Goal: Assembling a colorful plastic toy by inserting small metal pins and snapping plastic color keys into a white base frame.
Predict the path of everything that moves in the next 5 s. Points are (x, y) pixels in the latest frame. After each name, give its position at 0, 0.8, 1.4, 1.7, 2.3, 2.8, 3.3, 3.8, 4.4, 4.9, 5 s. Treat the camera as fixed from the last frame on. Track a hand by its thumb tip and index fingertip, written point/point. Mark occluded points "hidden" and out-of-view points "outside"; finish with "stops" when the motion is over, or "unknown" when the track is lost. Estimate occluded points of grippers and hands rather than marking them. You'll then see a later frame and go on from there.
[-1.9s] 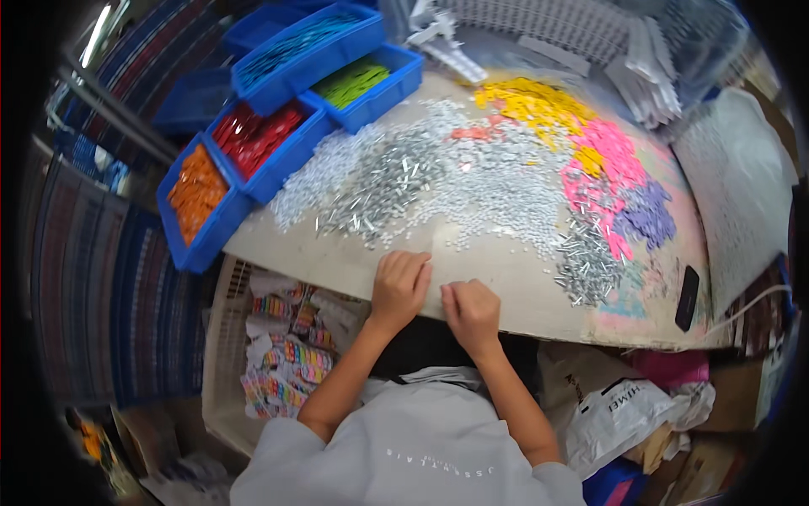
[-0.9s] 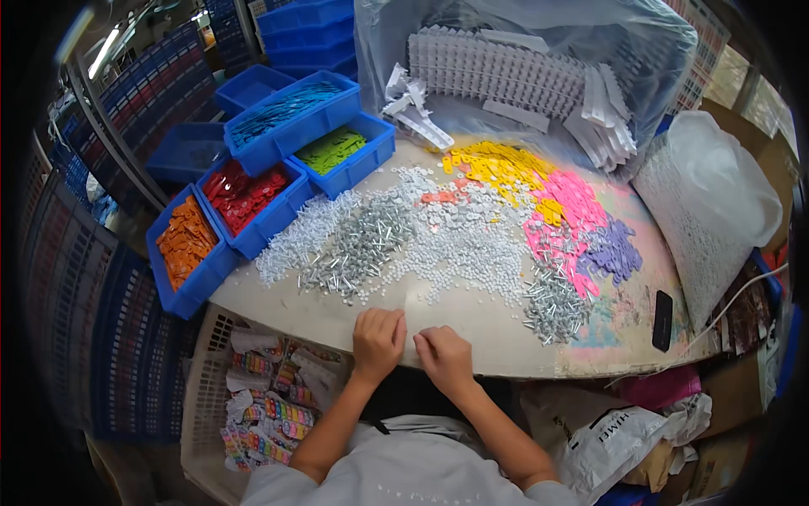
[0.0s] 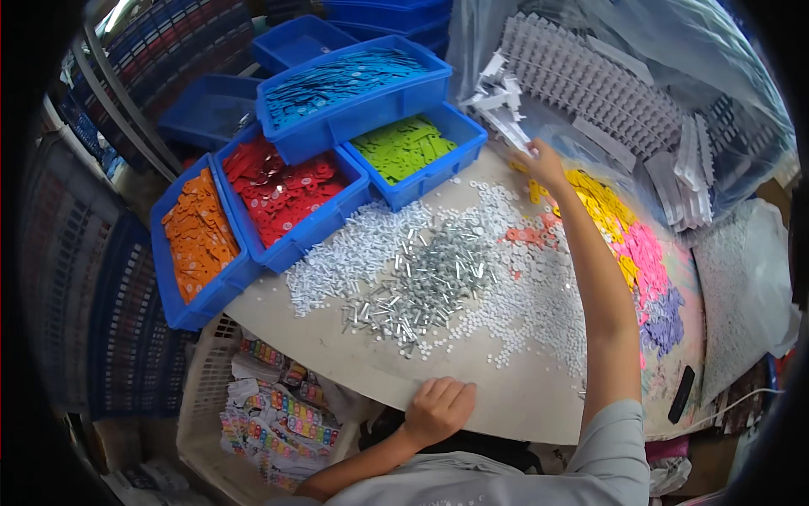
white plastic base frame: (508, 130) (550, 105) (534, 341) (545, 367) stops
left hand: (469, 396)/(470, 387) (463, 388)/(465, 384) (499, 360)/(495, 331) (512, 373)/(511, 353) (511, 375)/(505, 340) (453, 307)/(458, 299) (460, 309)/(462, 301) (527, 315)/(528, 306) (535, 319)/(530, 315) (537, 325)/(535, 320) (528, 326)/(527, 319)
right hand: (514, 153)/(525, 151) (587, 122)/(572, 129) (502, 432)/(532, 411) (539, 420)/(552, 407) (604, 342)/(606, 337) (624, 339)/(626, 338) (542, 341)/(546, 330) (531, 345)/(534, 339) (599, 331)/(606, 328) (588, 338)/(594, 337) (576, 344)/(582, 341)

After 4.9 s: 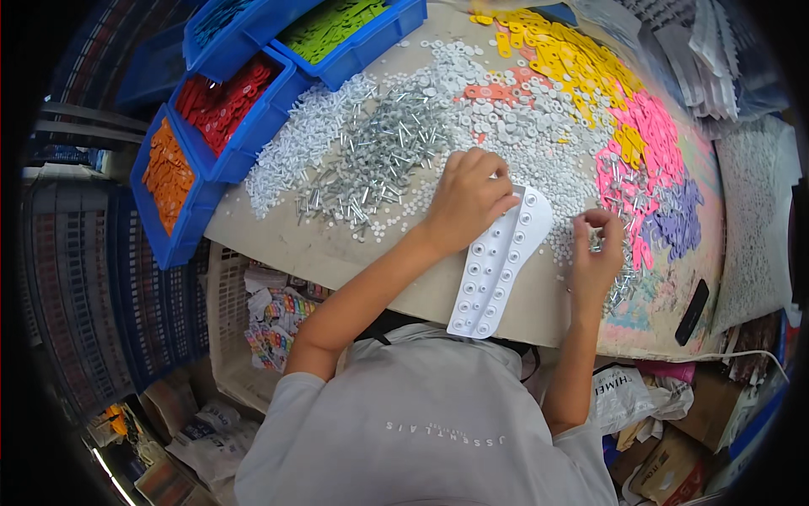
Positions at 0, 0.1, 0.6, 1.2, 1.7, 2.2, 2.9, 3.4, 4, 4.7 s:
small metal pin: hidden (553, 221) (508, 230) (499, 231) stops
left hand: (513, 199)/(508, 192) (501, 198)/(498, 191) (421, 164)/(424, 156) (419, 168)/(421, 162) (481, 228)/(489, 212) (490, 240)/(490, 229) (493, 258)/(500, 255) (413, 179)/(400, 175) (452, 234)/(450, 225) (482, 283)/(485, 277)
right hand: (581, 220)/(588, 219) (563, 225)/(571, 223) (509, 236)/(519, 227) (505, 244)/(510, 230) (599, 243)/(604, 233) (614, 244)/(614, 242) (542, 264)/(541, 261) (525, 271)/(526, 265) (503, 280)/(498, 255) (579, 229)/(586, 224)

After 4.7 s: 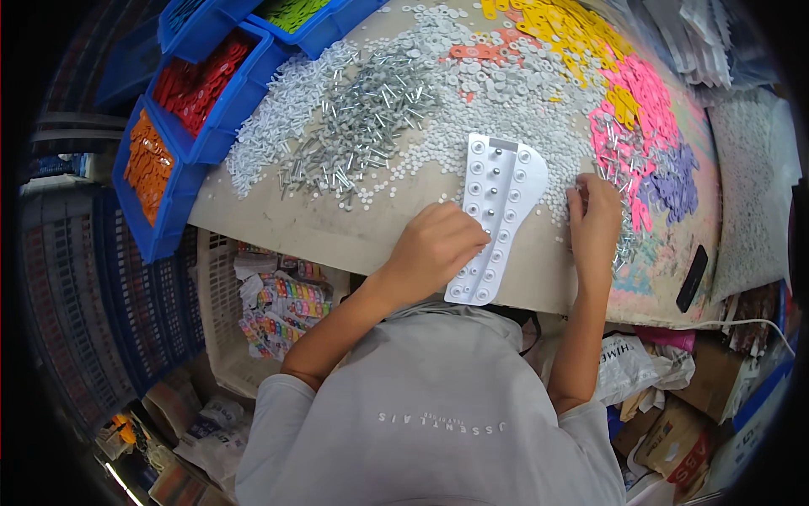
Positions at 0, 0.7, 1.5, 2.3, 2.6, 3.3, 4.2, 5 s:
small metal pin: hidden hidden (432, 210) (477, 272) stops
left hand: (479, 248)/(481, 241) (483, 267)/(486, 251) (408, 208)/(413, 196) (462, 293)/(471, 285) (461, 299)/(468, 289) (488, 98)/(486, 93) (478, 136)/(479, 128) (485, 153)/(479, 145)
right hand: (575, 190)/(582, 185) (581, 196)/(586, 193) (484, 273)/(489, 266) (500, 274)/(491, 261) (497, 275)/(490, 262) (549, 149)/(551, 141) (524, 115)/(526, 109) (531, 161)/(536, 157)

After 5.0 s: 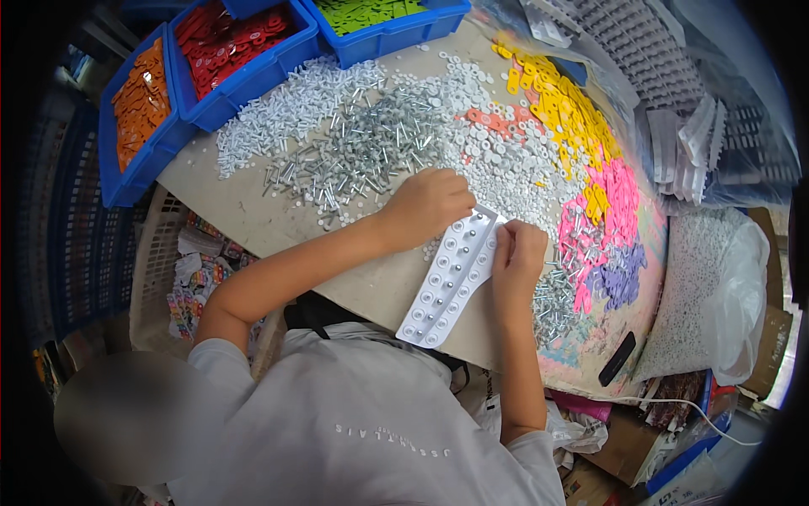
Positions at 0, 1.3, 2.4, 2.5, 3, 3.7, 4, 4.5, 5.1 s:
left hand: (465, 213)/(463, 205) (470, 149)/(470, 146) (470, 158)/(466, 151) (468, 161)/(469, 153) (455, 158)/(457, 149) (458, 232)/(455, 223) (466, 200)/(461, 193) (463, 162)/(463, 158) (440, 222)/(443, 214)
right hand: (503, 231)/(508, 229) (581, 207)/(584, 205) (523, 234)/(526, 230) (500, 248)/(502, 241) (493, 246)/(496, 241) (493, 247)/(497, 243) (494, 246)/(498, 243) (581, 214)/(584, 209) (580, 208)/(582, 202)

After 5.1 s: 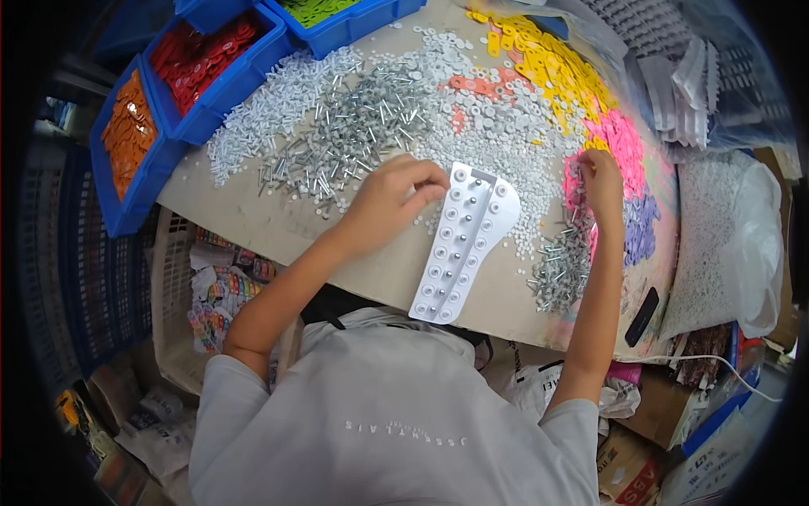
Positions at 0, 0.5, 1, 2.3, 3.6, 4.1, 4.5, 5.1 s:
left hand: (437, 194)/(439, 186) (449, 217)/(451, 211) (455, 218)/(453, 209) (448, 107)/(444, 102) (446, 243)/(446, 234) (448, 236)/(444, 230) (441, 96)/(440, 91) (440, 91)/(435, 88)
right hand: (584, 164)/(584, 159) (585, 163)/(586, 160) (516, 221)/(513, 215) (565, 156)/(568, 151) (485, 249)/(489, 244) (483, 249)/(486, 244) (521, 241)/(525, 237) (563, 152)/(563, 146)

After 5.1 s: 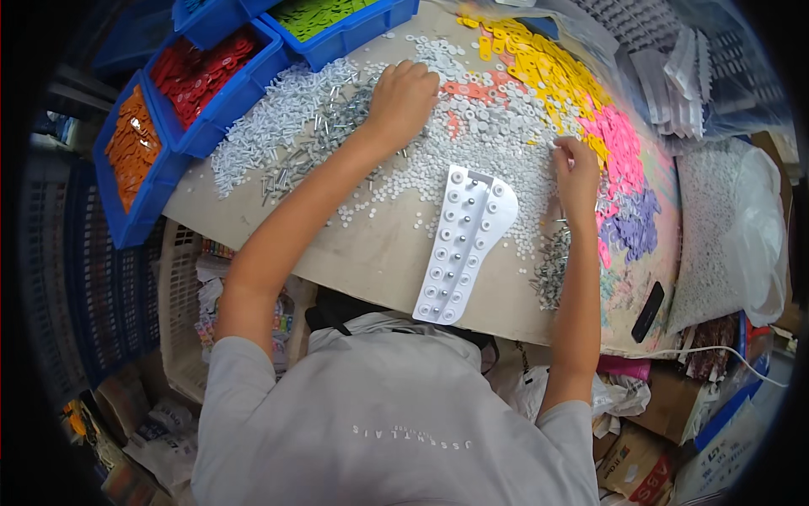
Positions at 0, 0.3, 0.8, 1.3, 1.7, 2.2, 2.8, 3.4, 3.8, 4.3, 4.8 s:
left hand: (435, 97)/(430, 95) (446, 158)/(448, 144) (438, 258)/(444, 251) (443, 257)/(448, 250) (445, 255)/(444, 248) (437, 111)/(432, 108) (406, 210)/(411, 201) (440, 257)/(444, 251) (441, 279)/(444, 272) (435, 279)/(434, 271) (472, 133)/(474, 126)
right hand: (559, 151)/(559, 145) (555, 153)/(557, 146) (499, 255)/(499, 249) (477, 267)/(481, 262) (475, 266)/(482, 262) (527, 239)/(530, 234) (545, 149)/(550, 154) (542, 224)/(545, 220) (473, 283)/(474, 277) (466, 283)/(471, 277) (475, 276)/(480, 273)

